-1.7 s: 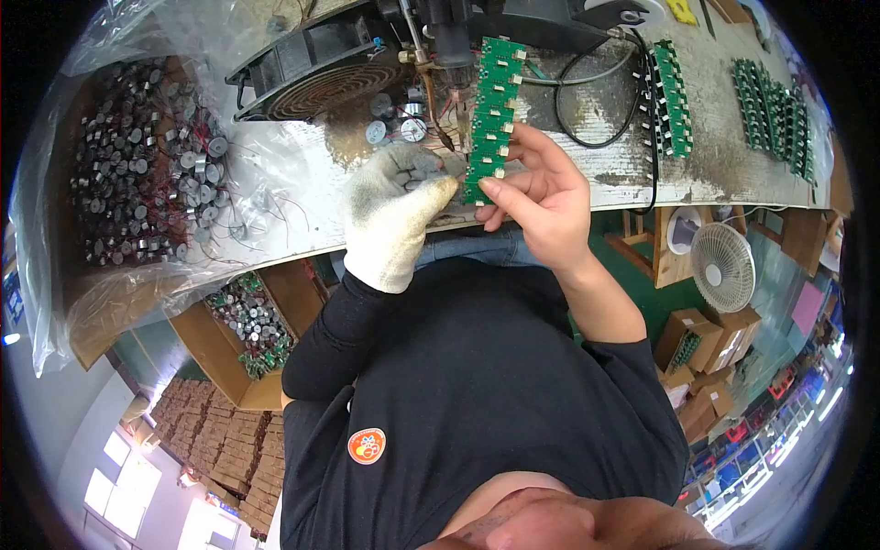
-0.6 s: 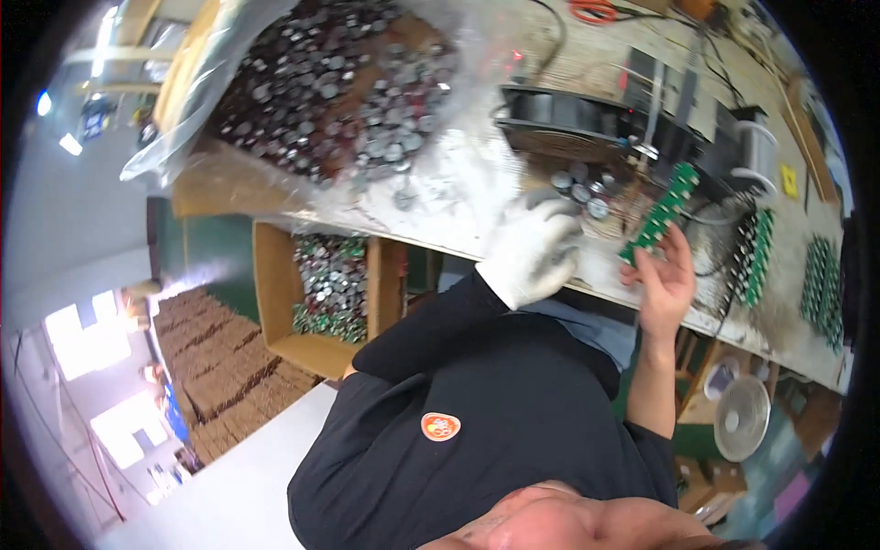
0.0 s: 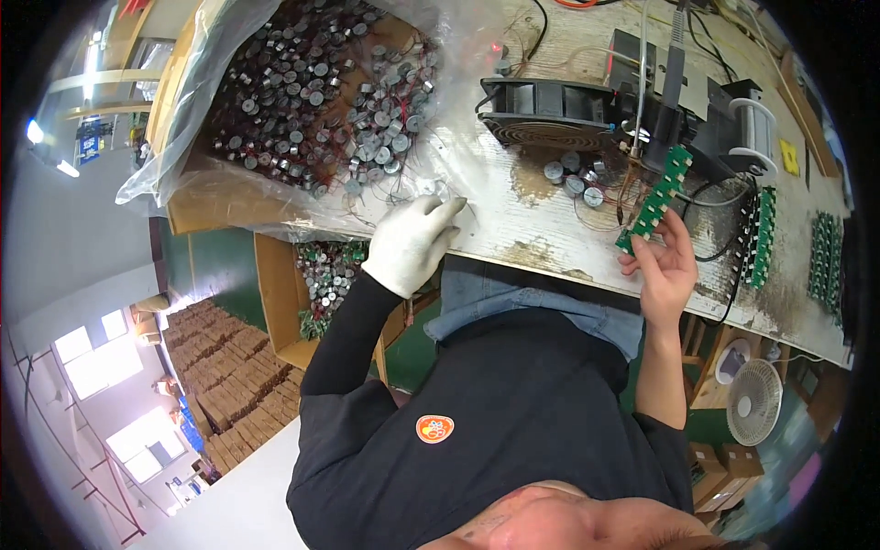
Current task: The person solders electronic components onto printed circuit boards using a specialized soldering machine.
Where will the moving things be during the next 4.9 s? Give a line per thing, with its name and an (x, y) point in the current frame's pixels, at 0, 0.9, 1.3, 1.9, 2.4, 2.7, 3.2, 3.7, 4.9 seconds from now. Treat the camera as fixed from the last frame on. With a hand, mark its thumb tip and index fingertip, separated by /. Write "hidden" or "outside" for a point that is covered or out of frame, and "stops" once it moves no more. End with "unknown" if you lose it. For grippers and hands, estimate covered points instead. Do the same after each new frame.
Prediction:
green circuit board strip: (656, 199) (652, 196) (648, 197) (659, 194) (663, 196) (661, 198) (661, 199) (657, 202) (716, 323)
left hand: (450, 232)/(460, 203) (551, 229)/(551, 230) (590, 244)/(583, 241) (598, 238)/(597, 238) (600, 238)/(601, 240) (603, 239)/(603, 244) (602, 240)/(603, 242) (599, 244)/(599, 245) (723, 353)/(725, 329)
right hand: (639, 243)/(660, 206) (632, 250)/(656, 205) (629, 250)/(652, 203) (637, 243)/(661, 201) (638, 246)/(664, 204) (636, 248)/(661, 206) (635, 249)/(660, 206) (632, 253)/(657, 210) (764, 324)/(758, 316)

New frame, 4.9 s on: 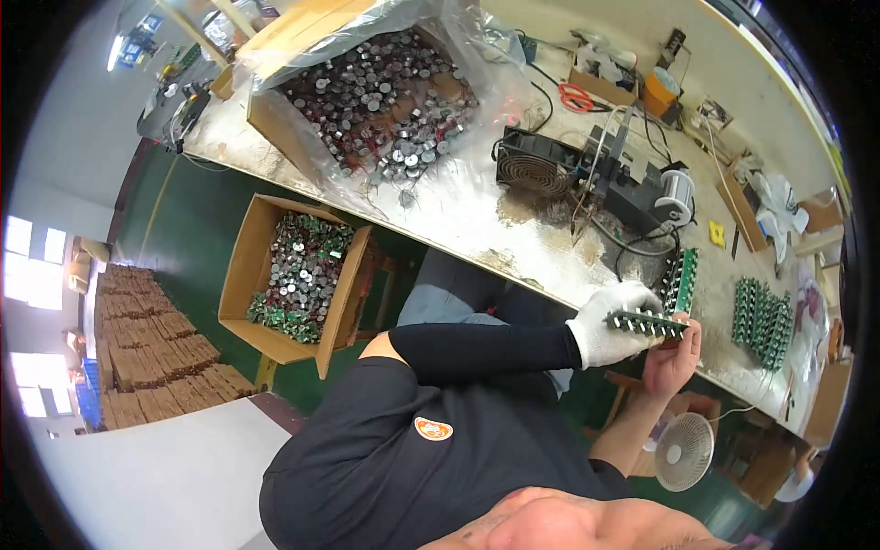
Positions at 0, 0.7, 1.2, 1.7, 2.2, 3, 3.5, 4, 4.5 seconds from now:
green circuit board strip: (646, 324) (632, 247) (643, 253) (660, 253) (668, 259) (667, 268) (457, 282) hidden hidden
left hand: (655, 338)/(654, 319) (642, 256)/(648, 250) (654, 272)/(658, 265) (668, 266)/(669, 255) (671, 271)/(668, 260) (661, 284)/(661, 254) (479, 287)/(475, 276) (307, 239)/(295, 237) (425, 265)/(417, 254)
right hand: (689, 330)/(683, 324) (665, 252)/(656, 245) (666, 261)/(661, 253) (681, 261)/(673, 245) (680, 269)/(679, 249) (657, 282)/(685, 262) (676, 304)/(678, 296) (638, 282)/(640, 275) (517, 312)/(526, 318)

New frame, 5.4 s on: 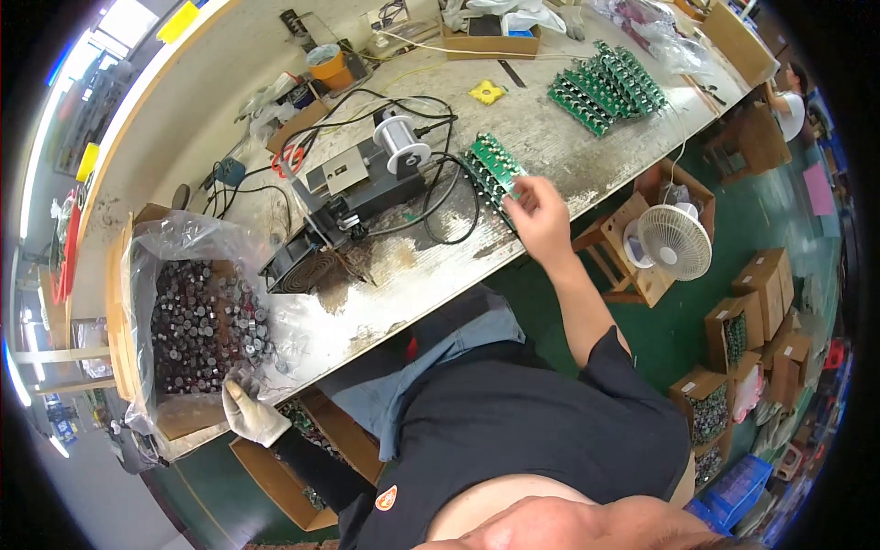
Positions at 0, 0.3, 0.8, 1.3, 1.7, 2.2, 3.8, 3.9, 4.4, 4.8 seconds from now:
green circuit board strip: (500, 165) (494, 162) (502, 162) (506, 163) (425, 285) (409, 306) (403, 315) stops
round silver component with wires: (236, 384) (307, 359) (301, 334) (343, 331) (362, 329) hidden hidden hidden hidden hidden
left hand: (231, 382)/(229, 374) (285, 353)/(281, 345) (285, 321)/(287, 317) (338, 321)/(339, 318) (361, 315)/(366, 314) (381, 306)/(386, 308) stops
right hand: (505, 203)/(513, 191) (510, 168)/(514, 168) (513, 169)/(519, 168) (523, 178)/(524, 177) (449, 289)/(454, 267) (423, 299)/(424, 285) (419, 313)/(416, 295) stops

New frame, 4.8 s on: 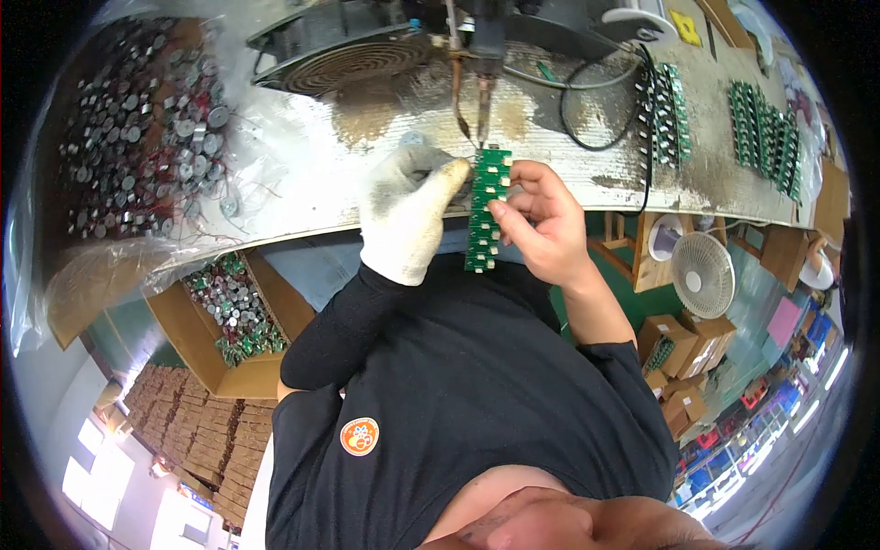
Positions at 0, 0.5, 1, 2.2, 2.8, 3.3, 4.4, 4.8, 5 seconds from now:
green circuit board strip: (488, 210) (520, 178) (516, 175) (493, 188) (492, 190) (491, 191) (492, 196) (498, 183) (515, 165)
round silver component with wires: hidden hidden hidden (402, 192) hidden hidden hidden hidden (401, 144)
left hand: (461, 168)/(458, 168) (282, 206)/(259, 199) (244, 209)/(241, 179) (435, 181)/(431, 180) (444, 164)/(455, 167) (443, 162)/(453, 164) (455, 168)/(460, 167) (446, 195)/(416, 152) (362, 237)/(347, 221)
right hand: (496, 207)/(503, 178) (522, 181)/(534, 138) (518, 177)/(530, 135) (498, 204)/(506, 148) (497, 209)/(503, 152) (494, 210)/(503, 153) (497, 216)/(505, 157) (504, 197)/(520, 142) (513, 184)/(535, 128)

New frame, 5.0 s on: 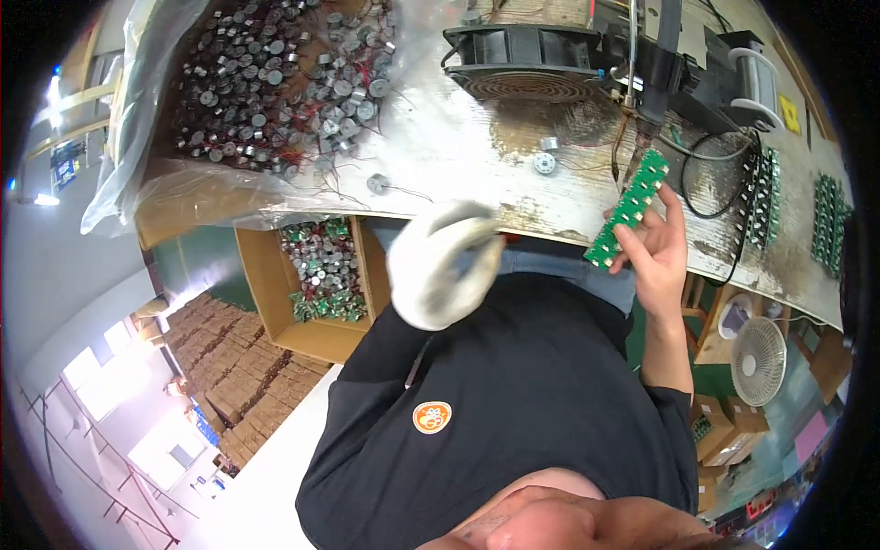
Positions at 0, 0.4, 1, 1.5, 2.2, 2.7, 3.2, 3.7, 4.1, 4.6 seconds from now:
green circuit board strip: (628, 208) (623, 205) (617, 206) (610, 215) (614, 209) (608, 212) (610, 214) (611, 216) (627, 205) (625, 198)
round silver component with wires: (377, 183) (377, 183) (482, 204) hidden hidden hidden hidden (521, 163) (521, 158) (521, 151)
left hand: (490, 235)/(486, 217) (424, 211)/(424, 189) (517, 199)/(519, 192) (575, 202)/(575, 203) (590, 194)/(591, 196) (584, 196)/(584, 201) (590, 199)/(586, 205) (590, 201)/(588, 204) (543, 204)/(537, 168) (333, 132)/(309, 122)
right hand: (625, 224)/(650, 179) (617, 224)/(645, 177) (607, 236)/(640, 176) (601, 249)/(630, 183) (604, 246)/(635, 178) (600, 248)/(631, 182) (601, 249)/(632, 181) (601, 251)/(631, 186) (615, 234)/(649, 178) (616, 221)/(644, 171)

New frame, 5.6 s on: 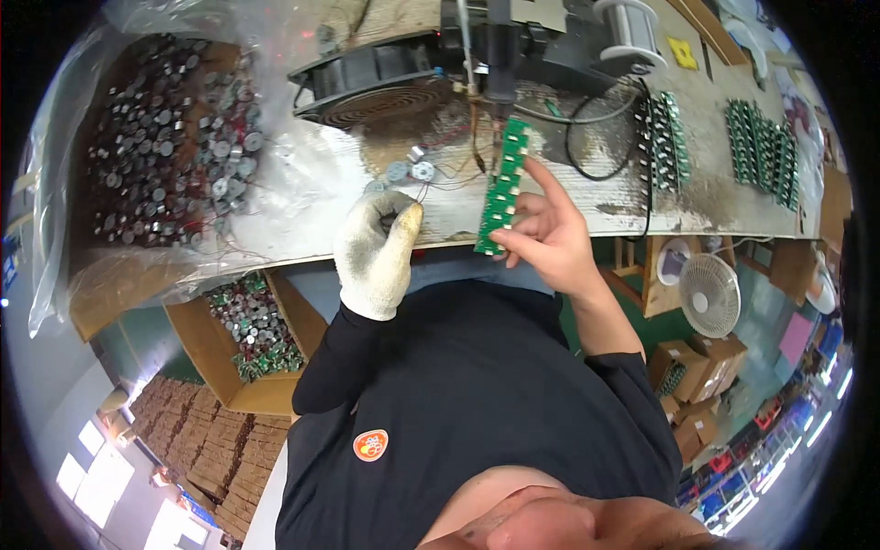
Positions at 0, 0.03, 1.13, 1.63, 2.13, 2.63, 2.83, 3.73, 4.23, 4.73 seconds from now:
green circuit board strip: (503, 187) (505, 189) (511, 180) (511, 184) (510, 185) (510, 187) (510, 187) (512, 188) (506, 189) (521, 184)
round silver component with wires: (375, 190) (384, 188) hidden hidden hidden hidden hidden hidden hidden (431, 180)
left hand: (410, 210)/(408, 207) (420, 211)/(418, 208) (473, 197)/(474, 200) (475, 198)/(475, 199) (473, 199)/(475, 203) (477, 194)/(477, 199) (475, 192)/(474, 199) (477, 193)/(476, 200) (462, 200)/(457, 196) (221, 281)/(204, 276)

